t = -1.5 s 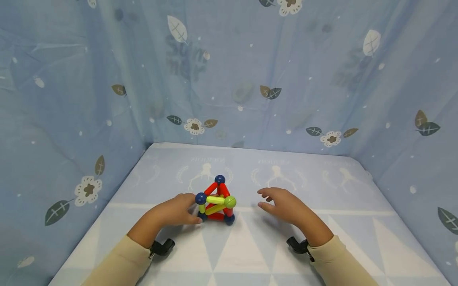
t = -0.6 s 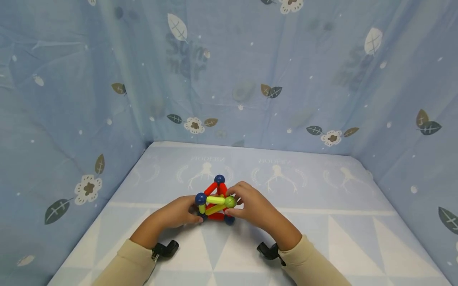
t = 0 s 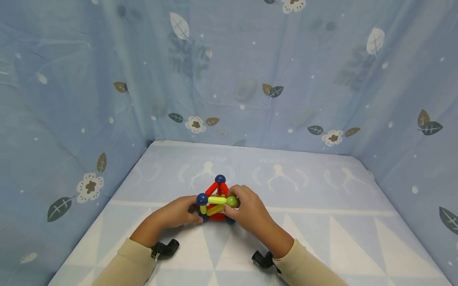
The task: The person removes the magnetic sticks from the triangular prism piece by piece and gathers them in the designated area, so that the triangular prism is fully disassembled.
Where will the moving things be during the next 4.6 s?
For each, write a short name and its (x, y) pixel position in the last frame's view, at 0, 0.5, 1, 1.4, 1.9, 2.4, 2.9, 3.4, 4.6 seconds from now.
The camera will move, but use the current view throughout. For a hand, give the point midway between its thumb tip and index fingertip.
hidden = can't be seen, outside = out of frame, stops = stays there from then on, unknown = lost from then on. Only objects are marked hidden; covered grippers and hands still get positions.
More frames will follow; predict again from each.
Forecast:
green magnetic ball: (232, 202) (231, 203) (232, 203) (232, 203) (233, 202) (233, 202) (234, 201) (236, 199) (265, 190)
right hand: (224, 203) (224, 202) (223, 204) (224, 204) (223, 203) (224, 204) (225, 203) (228, 200) (260, 190)

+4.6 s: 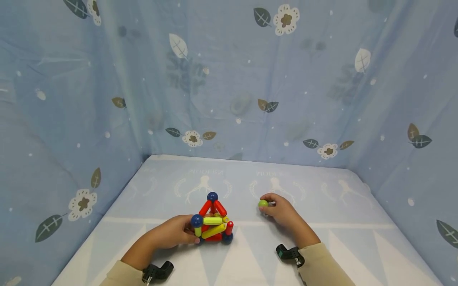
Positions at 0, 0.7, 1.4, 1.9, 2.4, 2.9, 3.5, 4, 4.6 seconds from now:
right hand: (258, 204) (255, 204) (232, 209) (218, 222) (215, 225) (211, 223) (209, 223) (211, 223) (213, 224)

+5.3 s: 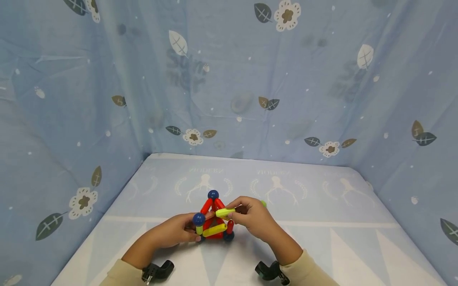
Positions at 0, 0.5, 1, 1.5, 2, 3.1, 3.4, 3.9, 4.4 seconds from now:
lime green magnetic stick: (225, 212) (250, 202) (276, 196) (290, 201) (291, 206) stops
right hand: (225, 212) (249, 204) (276, 197) (290, 202) (291, 207) (286, 202) (276, 203) (251, 211) (232, 212)

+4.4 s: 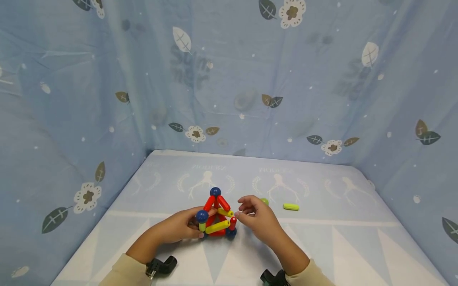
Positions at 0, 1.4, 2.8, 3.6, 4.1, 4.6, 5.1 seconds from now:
red magnetic stick: (224, 203) (225, 202) (290, 197) (289, 201) stops
right hand: (234, 208) (225, 202) (291, 197) (293, 202) (291, 198) (249, 199) (210, 209)

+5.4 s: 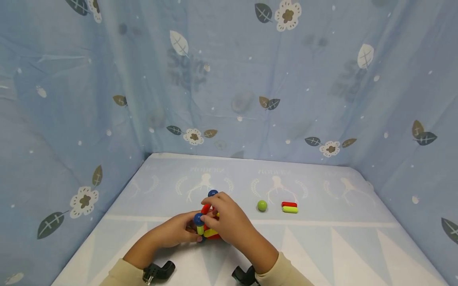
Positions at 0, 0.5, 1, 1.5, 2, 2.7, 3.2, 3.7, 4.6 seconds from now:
blue magnetic ball: (199, 218) (199, 221) (200, 221) (201, 218) (205, 210) (247, 192) (255, 198) (252, 200) hidden
right hand: (198, 213) (193, 223) (194, 223) (194, 220) (197, 212) (242, 193) (250, 198) (249, 200) (215, 201)

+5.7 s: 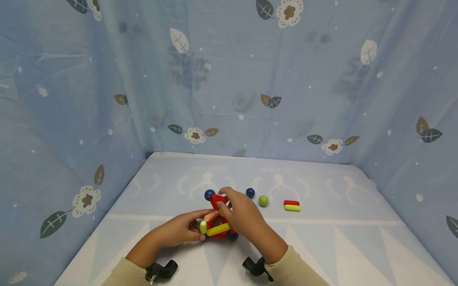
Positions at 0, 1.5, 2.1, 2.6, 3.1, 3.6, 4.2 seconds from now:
red magnetic stick: (219, 199) (236, 195) (273, 187) (291, 193) (292, 198) stops
right hand: (215, 201) (235, 196) (275, 188) (294, 193) (296, 198) (294, 192) (251, 191)

